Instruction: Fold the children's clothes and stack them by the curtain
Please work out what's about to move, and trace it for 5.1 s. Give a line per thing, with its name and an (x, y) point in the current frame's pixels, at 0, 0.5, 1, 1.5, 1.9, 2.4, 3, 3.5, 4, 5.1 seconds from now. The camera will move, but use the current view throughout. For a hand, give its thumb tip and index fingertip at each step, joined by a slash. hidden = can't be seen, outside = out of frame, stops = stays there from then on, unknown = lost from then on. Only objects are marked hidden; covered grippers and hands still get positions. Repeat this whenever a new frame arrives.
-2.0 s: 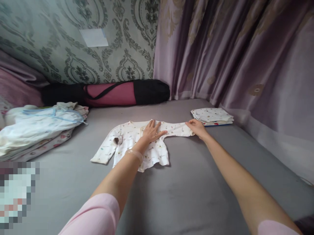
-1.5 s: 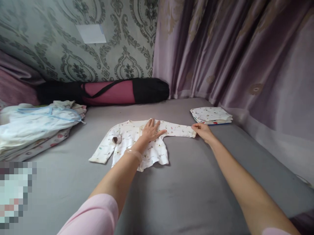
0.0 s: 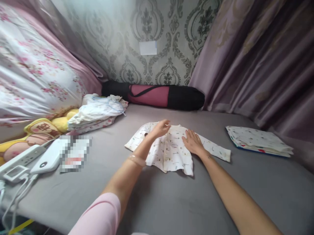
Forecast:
left hand: (169, 126)/(170, 122) (132, 142)/(128, 143) (131, 137)/(126, 137) (117, 121)/(118, 121) (120, 125)/(118, 125) (119, 125)/(117, 127) (119, 124)/(116, 126) (131, 155)/(126, 157) (144, 161)/(139, 163) (138, 159)/(140, 157)
right hand: (183, 137)/(186, 131) (163, 129)/(159, 126) (153, 127)/(151, 125) (148, 128)/(152, 123) (146, 129)/(150, 123) (146, 128)/(149, 123) (154, 121)/(154, 118) (193, 154)/(191, 157) (191, 174)/(190, 168) (199, 173)/(192, 163)

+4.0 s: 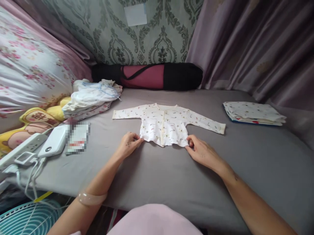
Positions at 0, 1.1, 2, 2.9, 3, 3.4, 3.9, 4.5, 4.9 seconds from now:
left hand: (144, 139)/(139, 141) (137, 138)/(140, 136) (192, 149)/(190, 147) (190, 149)/(192, 145) (178, 142)/(181, 139) (156, 142)/(158, 142) (163, 146)/(162, 145) (166, 145)/(168, 148) (138, 129)/(136, 132)
right hand: (188, 147)/(187, 142) (195, 145)/(189, 138) (192, 123)/(188, 124) (194, 120)/(189, 120) (187, 121)/(183, 121) (165, 147)/(164, 142) (167, 130)/(168, 135) (165, 135)/(164, 141) (159, 126)/(159, 132)

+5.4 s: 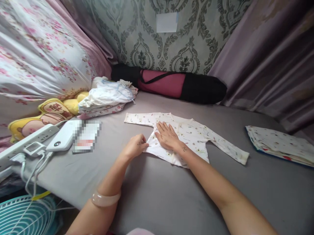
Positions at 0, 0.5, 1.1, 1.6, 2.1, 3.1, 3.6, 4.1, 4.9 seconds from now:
left hand: (148, 144)/(146, 144) (149, 143)/(146, 144) (166, 157)/(166, 153) (174, 152)/(172, 154) (196, 133)/(198, 134) (204, 133)/(204, 127) (206, 136)/(205, 130) (204, 129)/(204, 126) (177, 119)/(175, 115)
right hand: (156, 133)/(157, 124) (161, 129)/(160, 121) (176, 132)/(179, 124) (204, 127)/(202, 123) (246, 156)/(243, 155) (260, 131)/(256, 130) (228, 112)/(223, 112) (218, 111)/(216, 111) (194, 113)/(189, 115)

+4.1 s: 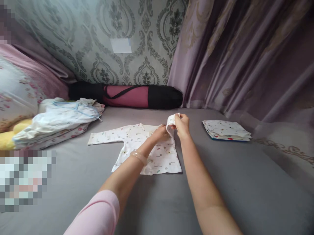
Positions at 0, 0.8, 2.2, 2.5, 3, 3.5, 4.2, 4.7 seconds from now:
left hand: (170, 131)/(170, 128) (145, 127)/(144, 124) (146, 136)/(150, 130) (146, 136)/(148, 130) (146, 134)/(148, 128) (126, 129)/(125, 124) (95, 137)/(87, 138) (95, 131)/(94, 132)
right hand: (176, 114)/(175, 114) (159, 119)/(157, 121) (160, 135)/(165, 128) (165, 135)/(170, 128) (164, 136)/(167, 128) (159, 150)/(163, 139) (137, 135)/(141, 127) (129, 132)/(130, 125)

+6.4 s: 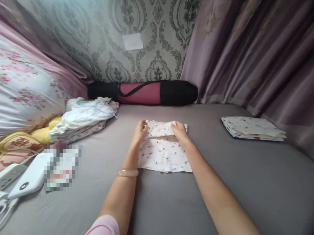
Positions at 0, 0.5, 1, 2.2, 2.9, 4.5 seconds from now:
left hand: (144, 127)/(146, 121) (149, 134)/(151, 124) (162, 125)/(163, 121) (157, 130)/(150, 124) (160, 148)/(161, 138) (135, 161)/(138, 160)
right hand: (172, 125)/(169, 123) (177, 128)/(175, 123) (161, 132)/(160, 122) (172, 130)/(175, 124) (175, 149)/(173, 139) (199, 165)/(193, 164)

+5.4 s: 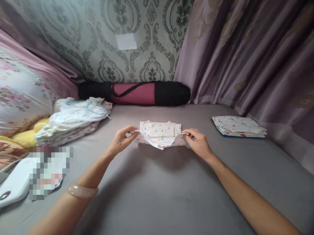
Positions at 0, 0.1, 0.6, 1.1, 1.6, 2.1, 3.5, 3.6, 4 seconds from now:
left hand: (138, 133)/(138, 132) (139, 130)/(138, 129) (142, 124)/(141, 123) (140, 122)/(140, 122) (141, 121)/(139, 121) (142, 135)/(138, 138) (156, 130)/(156, 125) (156, 131)/(155, 125) (154, 131)/(149, 124)
right hand: (185, 135)/(181, 133) (185, 132)/(181, 131) (182, 125)/(179, 124) (181, 126)/(180, 125) (181, 125)/(181, 123) (181, 135)/(182, 139) (158, 133)/(157, 125) (158, 133)/(158, 125) (166, 131)/(167, 124)

